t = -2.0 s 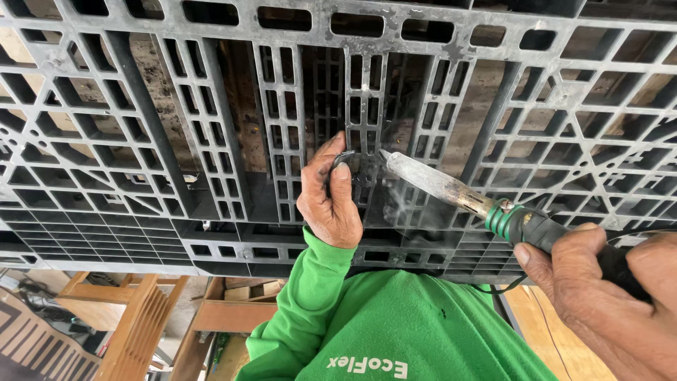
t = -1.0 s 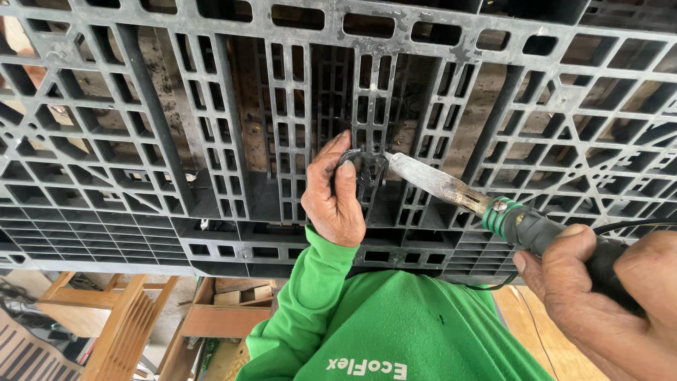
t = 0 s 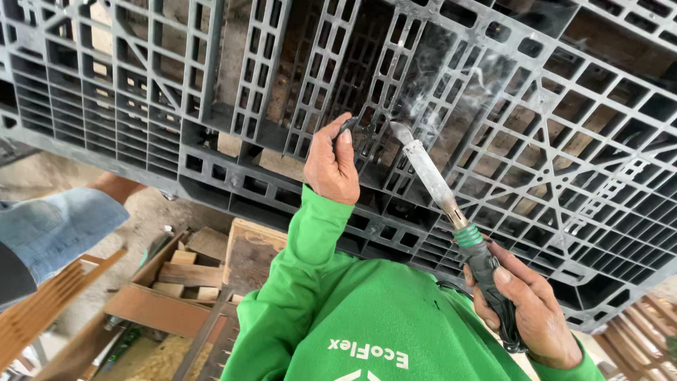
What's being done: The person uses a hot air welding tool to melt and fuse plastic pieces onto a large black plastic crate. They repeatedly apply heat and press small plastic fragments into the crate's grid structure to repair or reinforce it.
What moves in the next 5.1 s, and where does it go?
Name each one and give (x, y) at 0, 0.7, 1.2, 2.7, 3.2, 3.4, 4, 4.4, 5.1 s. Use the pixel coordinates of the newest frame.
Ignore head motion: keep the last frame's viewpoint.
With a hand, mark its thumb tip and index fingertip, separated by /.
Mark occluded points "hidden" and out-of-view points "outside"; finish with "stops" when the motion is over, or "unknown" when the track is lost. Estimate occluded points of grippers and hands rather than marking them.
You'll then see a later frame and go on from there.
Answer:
soldering iron with green and black handle: (461, 225) (479, 204) (468, 215) (457, 249) (443, 261) (435, 260) (439, 257) (431, 244) (452, 218)
small black plastic strip: (348, 125) (360, 121) (339, 132) (392, 130) (384, 127) (386, 125) (391, 129) (392, 127) (395, 124)
left hand: (345, 132)/(343, 120) (359, 129)/(354, 114) (341, 146)/(339, 132) (388, 138)/(390, 128) (383, 133)/(383, 124) (382, 133)/(381, 123) (388, 137)/(388, 127) (388, 132)/(389, 124) (395, 126)/(397, 119)
right hand: (501, 273)/(474, 244) (523, 236)/(486, 214) (517, 249)/(480, 224) (485, 295)/(467, 265) (434, 314)/(458, 280) (424, 311)/(447, 277) (421, 309)/(449, 275) (414, 298)/(434, 264) (445, 278)/(461, 240)

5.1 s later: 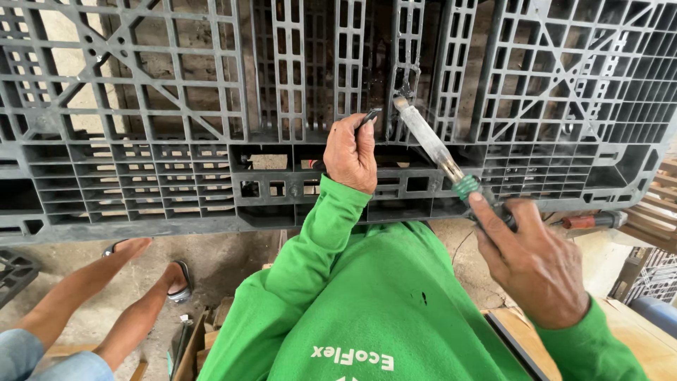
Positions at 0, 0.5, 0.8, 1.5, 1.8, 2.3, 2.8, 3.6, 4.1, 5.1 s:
soldering iron with green and black handle: (459, 179) (472, 180) (474, 160) (470, 151) (487, 134) (535, 134) (525, 106) (574, 36) (601, 2) (562, 5)
small black plastic strip: (369, 116) (381, 121) (384, 122) (358, 132) (351, 132) (359, 126) (350, 108) (344, 96) stops
left hand: (370, 119)/(369, 112) (382, 119)/(380, 111) (384, 121)/(383, 112) (365, 128)/(355, 119) (349, 135)/(339, 123) (363, 132)/(357, 128) (351, 112)/(348, 109) (342, 102)/(340, 101) (344, 103)/(340, 101) unknown
right hand: (479, 237)/(477, 195) (495, 225)/(492, 187) (520, 193)/(492, 167) (512, 178)/(474, 189) (479, 195)/(464, 157) (546, 173)/(551, 137) (572, 148)/(549, 96) (642, 54)/(629, 30) outside/(646, 15) (631, 20)/(588, 2)

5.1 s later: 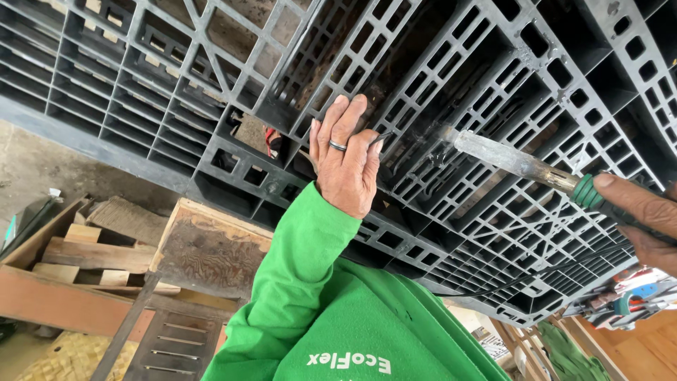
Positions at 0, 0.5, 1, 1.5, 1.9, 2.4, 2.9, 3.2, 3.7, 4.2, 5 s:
soldering iron with green and black handle: (573, 186) (571, 192) (554, 236) (424, 261) (430, 244) (435, 252) (443, 254) (440, 248) (449, 262) (449, 270) (512, 349)
small black plastic strip: (377, 134) (364, 125) (339, 136) (413, 56) (397, 44) (396, 40) (399, 28) (403, 26) (415, 13) (363, 94) (454, 214)
right hand: (602, 233)/(589, 199) (603, 230)/(593, 192) (564, 294)/(573, 250) (425, 308)/(411, 269) (435, 282)/(418, 248) (441, 292)/(424, 255) (413, 285)/(451, 264) (410, 280)/(449, 258) (420, 289)/(445, 263) (429, 306)/(431, 270) (484, 360)/(493, 345)

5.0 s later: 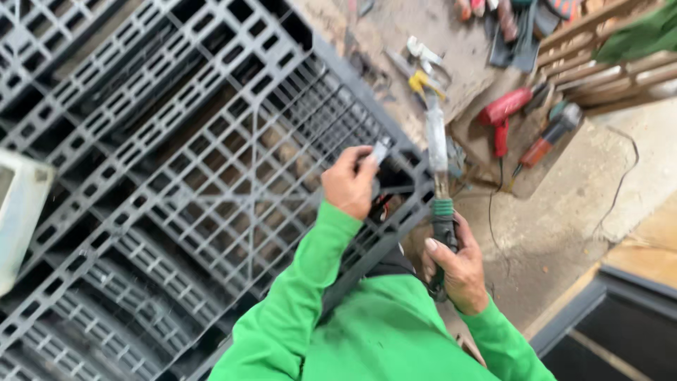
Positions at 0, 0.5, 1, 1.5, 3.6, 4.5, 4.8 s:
soldering iron with green and black handle: (442, 196) (428, 140) (432, 32) (445, 15) hidden hidden hidden
small black plastic strip: (379, 150) (386, 95) (393, 36) (393, 36) hidden hidden hidden
crumpled grey-white rag: hidden hidden hidden hidden (99, 295) (163, 281) (153, 267)
left hand: (372, 158)/(369, 150) (330, 115)/(322, 101) (359, 165)/(348, 149) (461, 133)/(454, 113) (98, 312)/(69, 298) (172, 288)/(155, 275) (169, 274)/(155, 257)
right hand: (429, 246)/(439, 211) (419, 181)/(423, 170) (434, 66)/(447, 33) (445, 48)/(458, 16) (195, 189)/(182, 185) (272, 195)/(263, 194) (264, 187)/(255, 186)

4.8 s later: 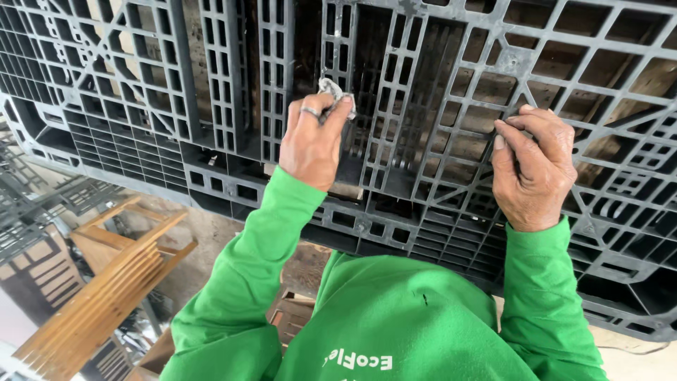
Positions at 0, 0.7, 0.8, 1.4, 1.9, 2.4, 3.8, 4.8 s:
crumpled grey-white rag: (336, 97) (320, 94) (320, 91) (306, 71) (316, 108) (324, 138) hidden (311, 110)
left hand: (340, 120)/(349, 93) (319, 94)/(323, 76) (322, 95)/(327, 77) (326, 116)/(326, 100) (370, 115)/(367, 110) (322, 132)/(319, 112) (363, 125)/(339, 100) (314, 118)/(305, 95)
right hand: (502, 139)/(501, 130) (514, 128)/(514, 118) (515, 127)/(514, 119) (517, 127)/(514, 120) (519, 120)/(514, 113) (516, 136)/(510, 129) (519, 134)/(513, 127) (519, 125)/(512, 120)

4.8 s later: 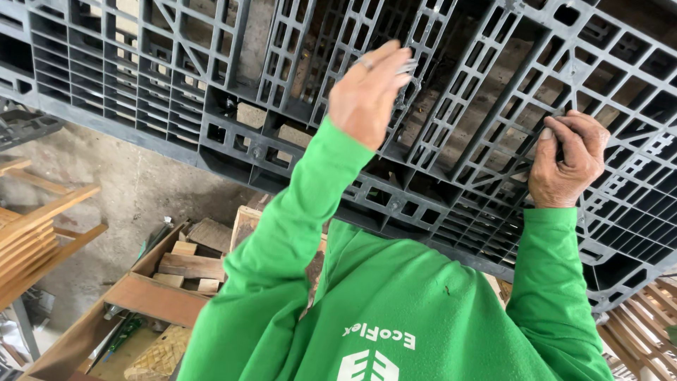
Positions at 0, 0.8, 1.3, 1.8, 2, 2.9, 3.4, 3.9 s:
crumpled grey-white rag: (407, 67) (414, 113) (399, 157) (424, 175) (425, 175) (456, 172) (520, 170) (542, 174)
left hand: (404, 76)/(409, 50) (413, 124)/(421, 109) (396, 158)/(400, 147) (422, 171)/(423, 151) (424, 175)/(425, 152) (380, 186)/(379, 167) (430, 196)/(433, 181) (457, 164)/(455, 133)
right hand: (549, 132)/(545, 127) (547, 135)/(547, 130) (535, 131)/(536, 122) (476, 146)/(473, 133) (429, 191)/(431, 170) (459, 183)/(465, 168) (517, 174)/(521, 166) (538, 175)/(547, 165)

